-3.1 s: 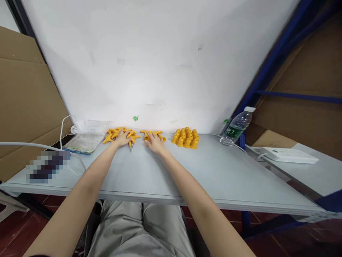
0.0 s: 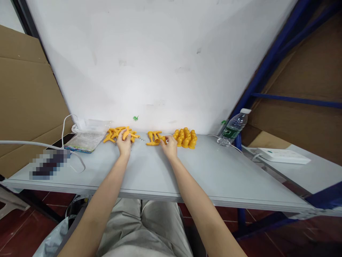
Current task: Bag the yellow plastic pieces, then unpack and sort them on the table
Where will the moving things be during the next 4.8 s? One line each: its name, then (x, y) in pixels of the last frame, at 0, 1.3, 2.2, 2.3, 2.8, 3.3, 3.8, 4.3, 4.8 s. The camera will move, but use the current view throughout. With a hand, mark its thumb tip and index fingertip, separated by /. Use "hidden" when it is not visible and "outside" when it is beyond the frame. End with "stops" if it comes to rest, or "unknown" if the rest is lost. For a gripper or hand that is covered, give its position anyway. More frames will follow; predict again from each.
yellow plastic corkscrew sleeve: (164, 139) hidden hidden hidden (171, 134) stops
yellow T-handle corkscrew: (151, 143) (151, 143) (151, 143) (151, 143) (151, 143) (150, 145) (145, 141) (140, 148) (137, 142)
yellow plastic corkscrew sleeve: (150, 135) (150, 135) (150, 135) (150, 135) (150, 135) (145, 136) (151, 139) (146, 146) (149, 143)
left hand: (129, 134)/(127, 129) (129, 136)/(128, 131) (130, 136)/(129, 129) (130, 136)/(129, 129) (128, 135)/(126, 131) (131, 133)/(133, 129) (148, 144)/(151, 139) (144, 148)/(146, 146) (137, 144)/(139, 138)
right hand: (162, 140)/(163, 138) (171, 135)/(169, 134) (171, 134)/(169, 130) (168, 134)/(165, 130) (149, 141)/(149, 139) (150, 142)/(150, 136) (150, 137)/(151, 136) (147, 142)/(148, 141) (151, 139)/(152, 145)

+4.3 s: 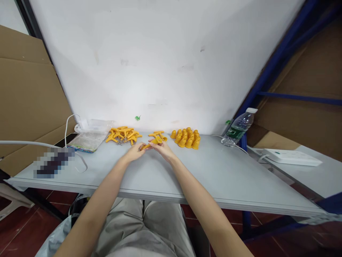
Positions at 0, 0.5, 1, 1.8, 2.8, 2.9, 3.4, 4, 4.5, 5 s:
yellow T-handle corkscrew: (142, 148) (139, 142) (140, 144) (141, 146) (136, 141) (135, 139) (133, 137) (122, 133) hidden hidden
yellow plastic corkscrew sleeve: (148, 146) (151, 143) (155, 142) (153, 144) (172, 137) (172, 137) (175, 142) (178, 140) (177, 142) (177, 142)
left hand: (146, 148)/(148, 146) (139, 144)/(141, 138) (141, 146)/(142, 141) (142, 149)/(143, 144) (139, 141)/(139, 140) (138, 141)/(138, 140) (134, 141)/(134, 135) (128, 139)/(123, 129) (131, 137)/(130, 127) (133, 138)/(134, 133)
right hand: (149, 142)/(150, 141) (153, 139)/(154, 145) (158, 144)/(154, 139) (155, 146)/(151, 143) (169, 138)/(170, 137) (169, 137)/(171, 137) (172, 140)/(173, 139) (177, 140)/(179, 136) (158, 144)/(157, 137) (160, 144)/(160, 142)

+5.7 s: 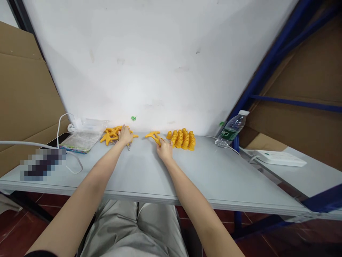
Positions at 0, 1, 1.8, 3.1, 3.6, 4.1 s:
yellow T-handle corkscrew: (151, 136) (136, 139) (133, 143) (120, 133) hidden hidden
yellow plastic corkscrew sleeve: (159, 143) (147, 135) (142, 138) (166, 142) hidden hidden
left hand: (130, 133)/(129, 129) (138, 143)/(135, 143) (136, 147)/(135, 149) (125, 137)/(125, 134) (128, 138)/(128, 131) (133, 144)/(135, 137)
right hand: (158, 144)/(157, 140) (153, 135)/(147, 136) (146, 136)/(144, 139) (165, 142)/(165, 140) (159, 138)/(157, 135) (158, 140)/(156, 137)

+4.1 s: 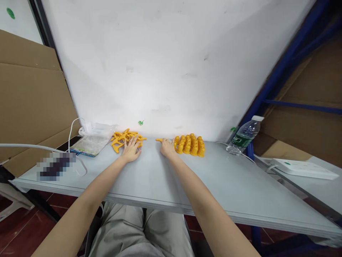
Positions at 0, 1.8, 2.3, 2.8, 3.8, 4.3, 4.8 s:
yellow T-handle corkscrew: (160, 140) (129, 151) (127, 137) hidden hidden hidden hidden
yellow plastic corkscrew sleeve: hidden (162, 137) (173, 146) stops
left hand: (140, 148)/(141, 141) (134, 150)/(133, 155) (131, 137)/(132, 137) unknown
right hand: (165, 145)/(162, 142) (164, 138)/(159, 139) (184, 150)/(186, 150) (183, 153)/(188, 151) (179, 156)/(182, 154) unknown

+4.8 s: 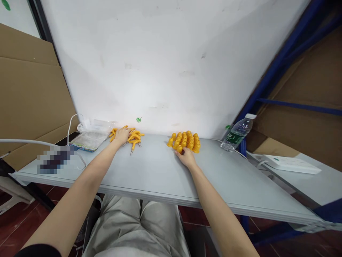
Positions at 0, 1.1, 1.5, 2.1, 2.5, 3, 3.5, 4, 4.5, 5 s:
yellow T-handle corkscrew: (129, 131) (137, 141) (138, 142) (141, 143) (141, 143) (141, 142) (142, 143) stops
yellow plastic corkscrew sleeve: (180, 148) (157, 143) stops
left hand: (130, 134)/(131, 134) (139, 141)/(139, 138) (137, 143)/(140, 139) (140, 144)/(143, 140) (140, 144)/(143, 139) (140, 143)/(143, 139) (143, 145)/(145, 140) (145, 145)/(145, 140) stops
right hand: (175, 150)/(178, 149) (155, 144)/(159, 143) (158, 143)/(160, 140) (156, 143)/(157, 137) (158, 143)/(157, 139) (159, 140)/(158, 143) (161, 136)/(161, 147) (158, 142)/(157, 138) (159, 141)/(159, 138) (159, 141)/(158, 141)

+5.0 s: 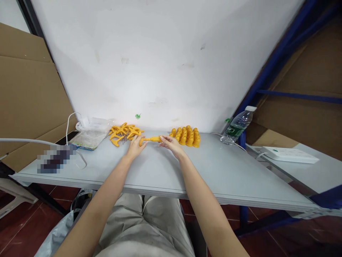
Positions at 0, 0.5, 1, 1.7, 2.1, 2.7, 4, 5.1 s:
yellow T-handle corkscrew: (143, 141) (143, 140) (151, 124) (168, 129) stops
yellow plastic corkscrew sleeve: (157, 139) (157, 140) (161, 130) (173, 132) hidden hidden hidden (174, 136)
yellow plastic corkscrew sleeve: hidden hidden hidden hidden hidden hidden (181, 132) (157, 145)
left hand: (146, 142)/(146, 137) (146, 142)/(145, 137) (140, 138)/(139, 130) (141, 141)/(142, 134) (142, 142)/(143, 135) (142, 142)/(143, 135) (141, 143)/(144, 136) (138, 140)/(141, 137)
right hand: (159, 137)/(158, 137) (159, 136)/(159, 139) (157, 132)/(160, 130) (173, 137)/(171, 134) (173, 137)/(171, 134) (173, 138)/(170, 135) (177, 139)/(174, 134) (159, 148)/(157, 144)

